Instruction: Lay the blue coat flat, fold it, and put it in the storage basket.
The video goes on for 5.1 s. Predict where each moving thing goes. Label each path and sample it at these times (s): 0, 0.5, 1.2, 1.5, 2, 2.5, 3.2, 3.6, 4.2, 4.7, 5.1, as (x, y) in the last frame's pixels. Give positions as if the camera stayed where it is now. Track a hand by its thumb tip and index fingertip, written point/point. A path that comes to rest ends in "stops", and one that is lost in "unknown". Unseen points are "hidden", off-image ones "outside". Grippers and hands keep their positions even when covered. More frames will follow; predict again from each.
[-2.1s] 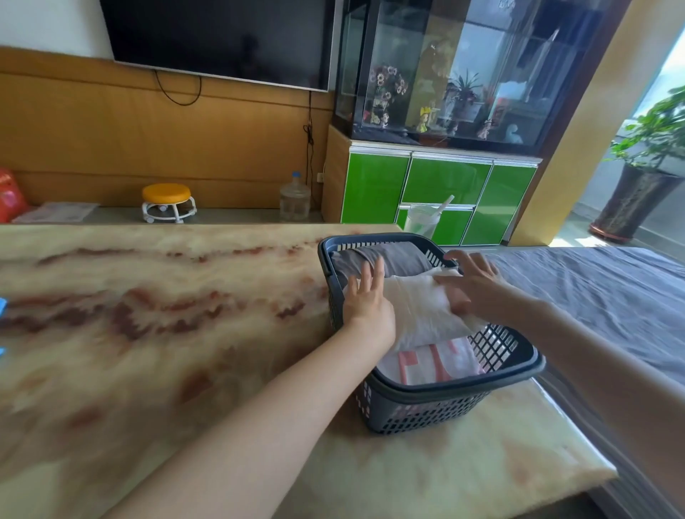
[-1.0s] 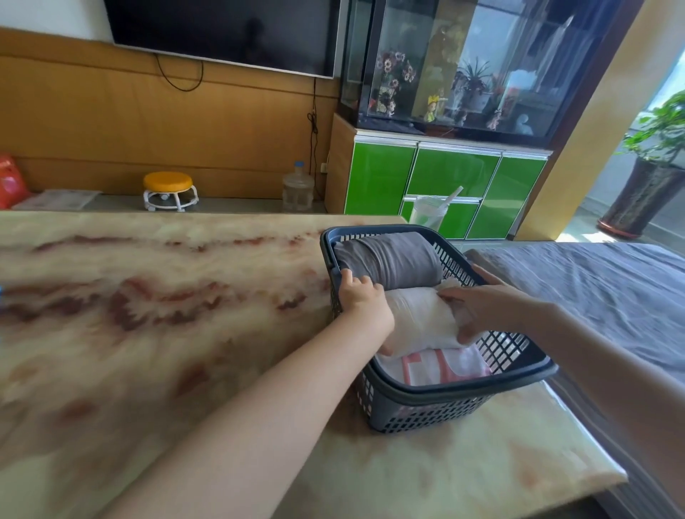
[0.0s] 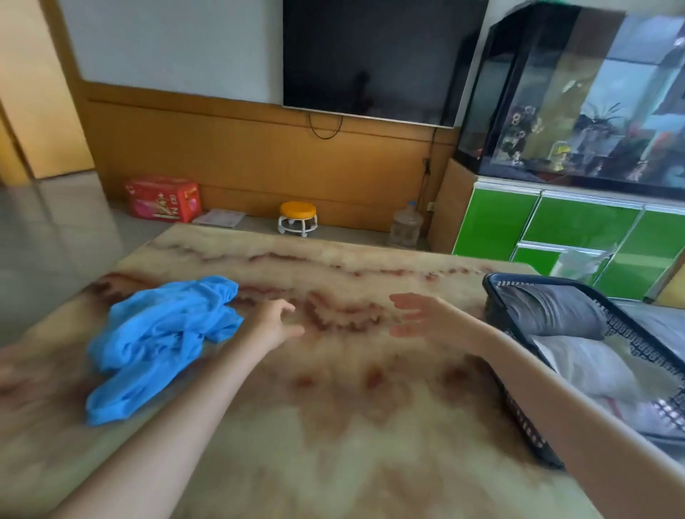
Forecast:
blue hooded coat: (161, 337) (165, 324) (271, 394) (284, 391) (277, 390) (279, 381) (277, 368) (282, 372) (276, 387) (269, 385) (251, 373)
left hand: (309, 333)/(297, 312) (180, 361)/(155, 325) (271, 375)/(272, 366) (305, 369)/(290, 336) (225, 336)/(222, 333) (280, 356)/(268, 328) (216, 328)/(215, 324) (269, 346)/(268, 335) (297, 333)/(294, 310) (270, 299)/(271, 302) (188, 288)/(189, 291)
right hand: (396, 333)/(393, 300) (250, 372)/(256, 346) (288, 360)/(295, 345) (319, 321)/(322, 335) (300, 369)/(308, 338) (300, 288)/(309, 270) (383, 303)/(374, 294) (309, 358)/(313, 347) (328, 361)/(326, 355) (366, 341)/(368, 340) (267, 273)/(268, 274)

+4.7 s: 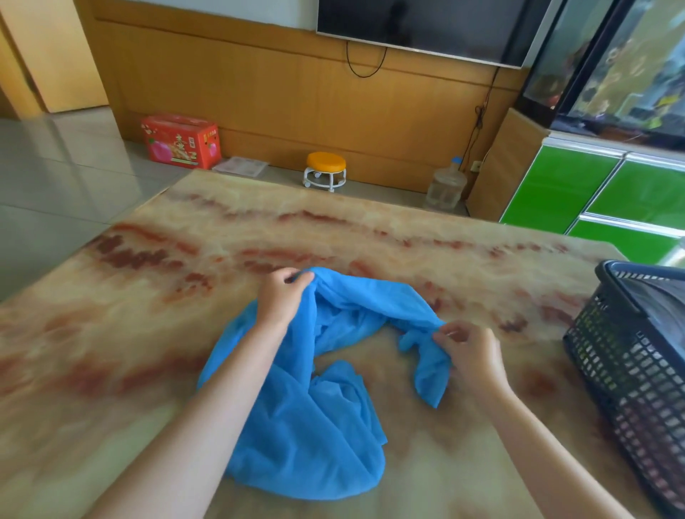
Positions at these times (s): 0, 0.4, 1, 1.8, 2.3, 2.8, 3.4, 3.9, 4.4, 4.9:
blue hooded coat: (308, 380) (286, 366) (284, 372) (319, 367) (355, 366) (361, 366) (361, 361) (367, 355) (368, 347) (352, 388)
left hand: (312, 275)/(313, 278) (210, 254)/(212, 260) (268, 325)/(266, 297) (301, 328)/(298, 292) (301, 270)/(308, 276) (360, 302)/(364, 289) (354, 338)/(364, 304) (364, 340)/(358, 308) (398, 415)/(394, 374) (309, 484)/(325, 474)
right hand: (433, 337)/(436, 337) (314, 244)/(317, 245) (339, 327)/(349, 303) (378, 333)/(381, 311) (480, 367)/(479, 352) (369, 310)/(376, 293) (389, 274)/(396, 261) (415, 285)/(410, 274) (405, 424)/(407, 393) outside/(348, 518)

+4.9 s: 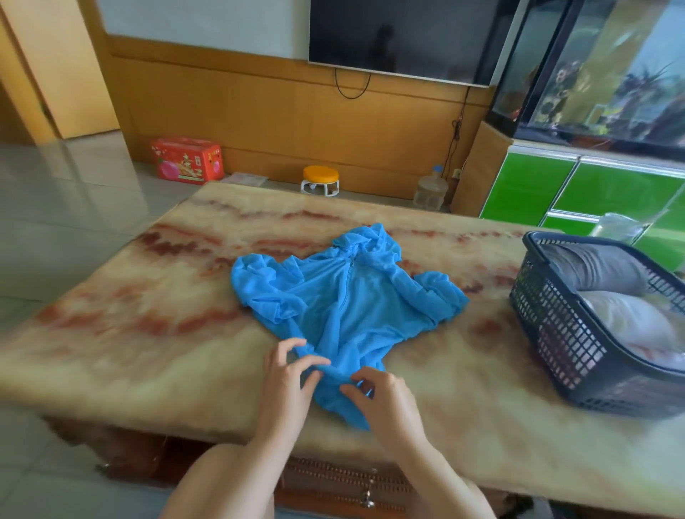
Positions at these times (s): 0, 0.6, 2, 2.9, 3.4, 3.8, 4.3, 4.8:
blue hooded coat: (345, 310) (330, 337) (339, 361) (327, 353) (323, 354) (328, 351) (322, 345) (330, 337)
left hand: (318, 376)/(329, 365) (296, 398)/(292, 382) (267, 398)/(257, 387) (202, 390)/(204, 400) (210, 383)/(215, 380) (244, 348)/(233, 339) (224, 318)/(226, 318) (235, 303)/(228, 304)
right hand: (340, 386)/(344, 386) (357, 408)/(361, 386) (376, 423)/(398, 390) (292, 441)/(294, 403) (285, 389)/(287, 373) (255, 314)/(280, 287) (248, 272)/(252, 268) (272, 268)/(272, 261)

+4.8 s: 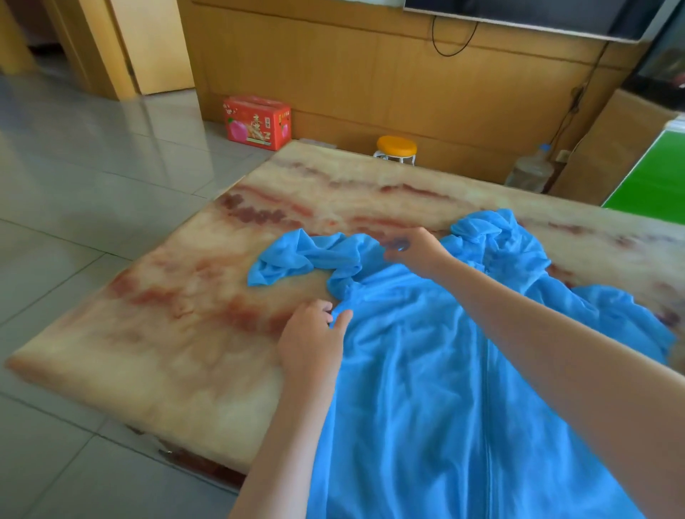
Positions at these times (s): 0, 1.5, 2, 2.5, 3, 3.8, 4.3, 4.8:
blue hooded coat: (471, 369) (447, 337) (452, 334) (446, 337) (451, 347) (455, 363) (427, 364) (429, 351)
left hand: (345, 304)/(331, 301) (336, 268)/(333, 263) (342, 277)/(331, 264) (333, 284)/(337, 268) (338, 311)/(312, 290) (398, 330)/(386, 293) (577, 406)/(577, 381) (587, 360)/(586, 330)
right hand: (383, 257)/(381, 247) (353, 197)/(351, 191) (382, 252)/(394, 239) (368, 235)/(369, 224) (411, 251)/(415, 237) (422, 278)/(415, 258) (635, 358)/(629, 333) (631, 303)/(633, 285)

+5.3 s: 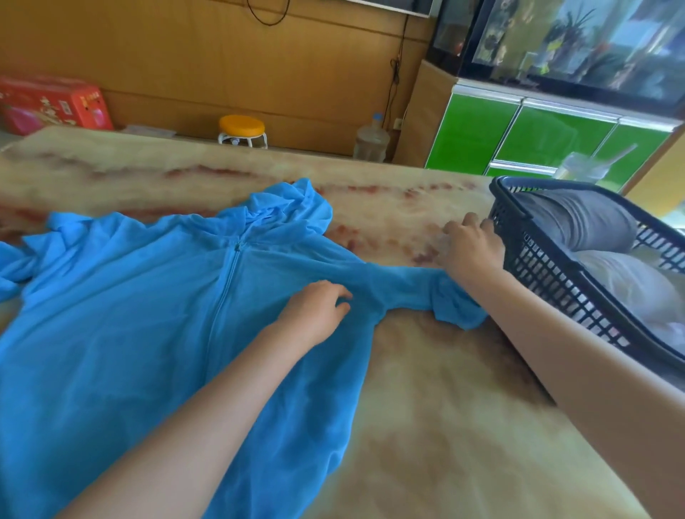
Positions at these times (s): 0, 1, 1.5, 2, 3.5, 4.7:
blue hooded coat: (209, 342) (270, 322) (214, 347) (197, 393) (182, 426) (210, 418)
left hand: (347, 300)/(351, 288) (333, 212)/(333, 212) (353, 300)/(355, 301) (314, 511)/(296, 480) (252, 460)/(251, 473) (319, 457)/(315, 426)
right hand: (445, 248)/(450, 231) (395, 260)/(410, 260) (393, 311)/(390, 302) (355, 446)/(352, 428) outside outside/(420, 518)

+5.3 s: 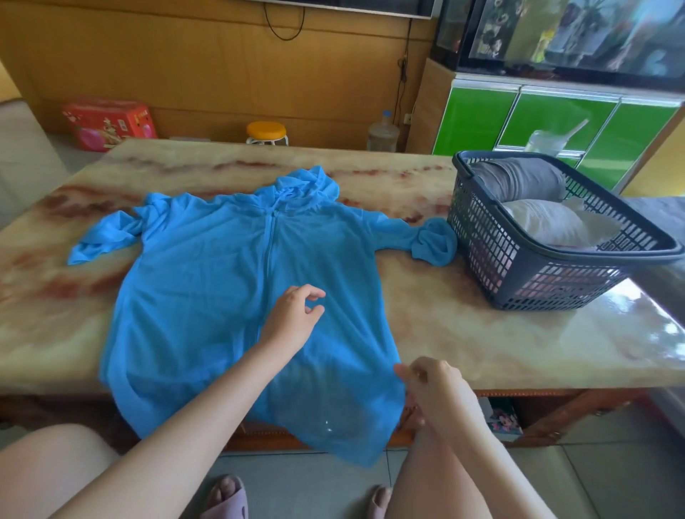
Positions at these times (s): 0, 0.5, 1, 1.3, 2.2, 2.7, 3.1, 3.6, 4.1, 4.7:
blue hooded coat: (262, 300) (267, 294) (271, 294) (268, 299) (256, 295) (255, 301) (245, 285) (252, 283) (254, 281) (251, 290)
left hand: (319, 303)/(323, 293) (315, 309)/(322, 298) (252, 326)/(262, 315) (220, 392)/(227, 376) (238, 416)/(244, 398) (255, 400)/(257, 337) (246, 304)/(248, 301) (250, 318)/(253, 303) (252, 359)/(256, 336) (266, 413)/(264, 415)
right hand: (395, 368)/(406, 387) (394, 304)/(397, 313) (392, 323)/(402, 306) (340, 376)/(347, 355) (275, 373)/(275, 368) (277, 319)/(274, 318) (242, 377)/(256, 297) (262, 316)/(262, 287) (271, 323)/(270, 279) (257, 334)/(260, 288)

